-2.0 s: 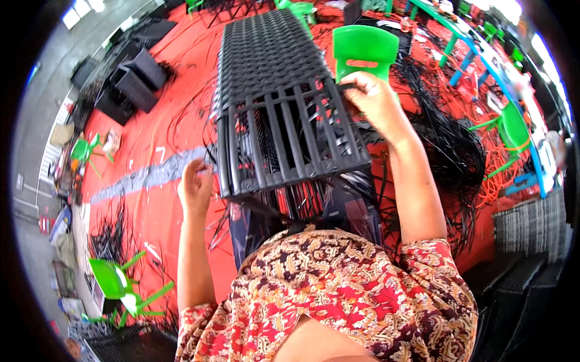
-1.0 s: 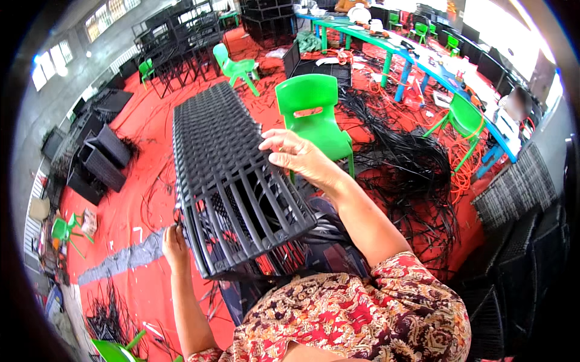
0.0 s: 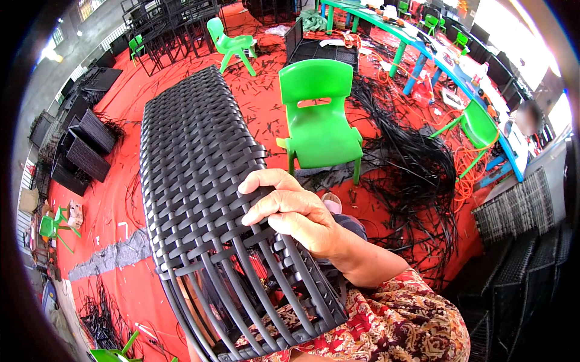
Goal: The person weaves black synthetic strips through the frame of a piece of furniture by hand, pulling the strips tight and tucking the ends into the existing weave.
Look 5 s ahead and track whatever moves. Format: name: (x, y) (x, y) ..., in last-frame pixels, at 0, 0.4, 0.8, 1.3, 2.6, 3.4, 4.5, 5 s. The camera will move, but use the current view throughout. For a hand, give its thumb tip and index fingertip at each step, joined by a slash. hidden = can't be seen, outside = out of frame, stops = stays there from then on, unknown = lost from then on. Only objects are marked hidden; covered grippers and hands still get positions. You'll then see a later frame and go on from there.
black woven furniture frame: (217, 213) (222, 221) (211, 258) (225, 247) (228, 227) (231, 215) (241, 214) (236, 210)
long black synthetic strip: hidden hidden hidden (279, 260) (294, 195) (348, 187) (372, 167) (370, 180)
left hand: (174, 266)/(177, 260) (124, 283)/(118, 270) (206, 228)/(196, 179) (220, 235)/(210, 188) (251, 213)/(241, 170) (290, 106)/(305, 115) (274, 118)/(307, 153) (269, 117)/(298, 151)
right hand: (275, 218)/(254, 225) (269, 218)/(245, 222) (249, 176)/(231, 159) (258, 221)/(224, 218) (283, 181)/(277, 198) (267, 185)/(291, 185) (443, 185)/(441, 187) (451, 215)/(452, 209)

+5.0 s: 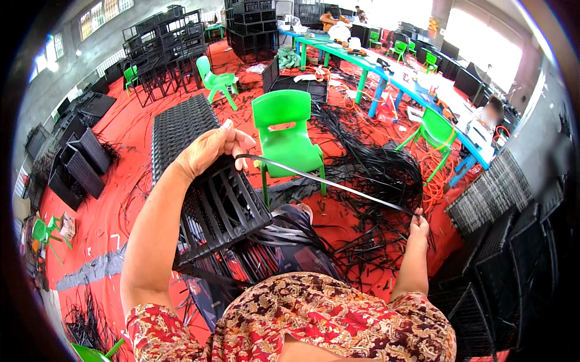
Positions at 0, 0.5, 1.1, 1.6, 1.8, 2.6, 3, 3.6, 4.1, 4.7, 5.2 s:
black woven furniture frame: (207, 186) (211, 186) (205, 188) (207, 185) (208, 184) (209, 186) (217, 186) (216, 189) (219, 190) (206, 188) (207, 188)
long black synthetic strip: (326, 182) (301, 173) (275, 150) (296, 140) (302, 146) (252, 137) (262, 162) (251, 169) (239, 167) (220, 182) (220, 182)
left hand: (229, 120)/(252, 146) (232, 121)/(255, 146) (238, 125)/(257, 116) (240, 125)/(261, 122) (246, 124)/(265, 123) (235, 147)/(238, 133) (232, 178)/(230, 175) (235, 178)/(232, 173) (226, 162)/(229, 164) (208, 194)/(206, 189) (216, 186)/(215, 183)
right hand: (421, 216)/(421, 211) (438, 217)/(435, 214) (316, 152)/(299, 143) (363, 155)/(352, 146) (364, 163)/(350, 153) (268, 126)/(265, 132) (272, 153)/(280, 160) (257, 162)/(267, 167) (250, 163)/(248, 153) (223, 177)/(234, 176) (220, 179)/(229, 172)

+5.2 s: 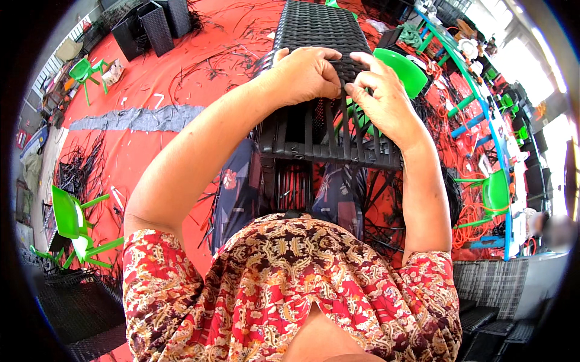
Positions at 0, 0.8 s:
long black synthetic strip: (343, 93) (326, 90)
left hand: (337, 94)/(335, 91) (307, 91)/(308, 88)
right hand: (348, 90)/(359, 90) (331, 87)/(342, 95)

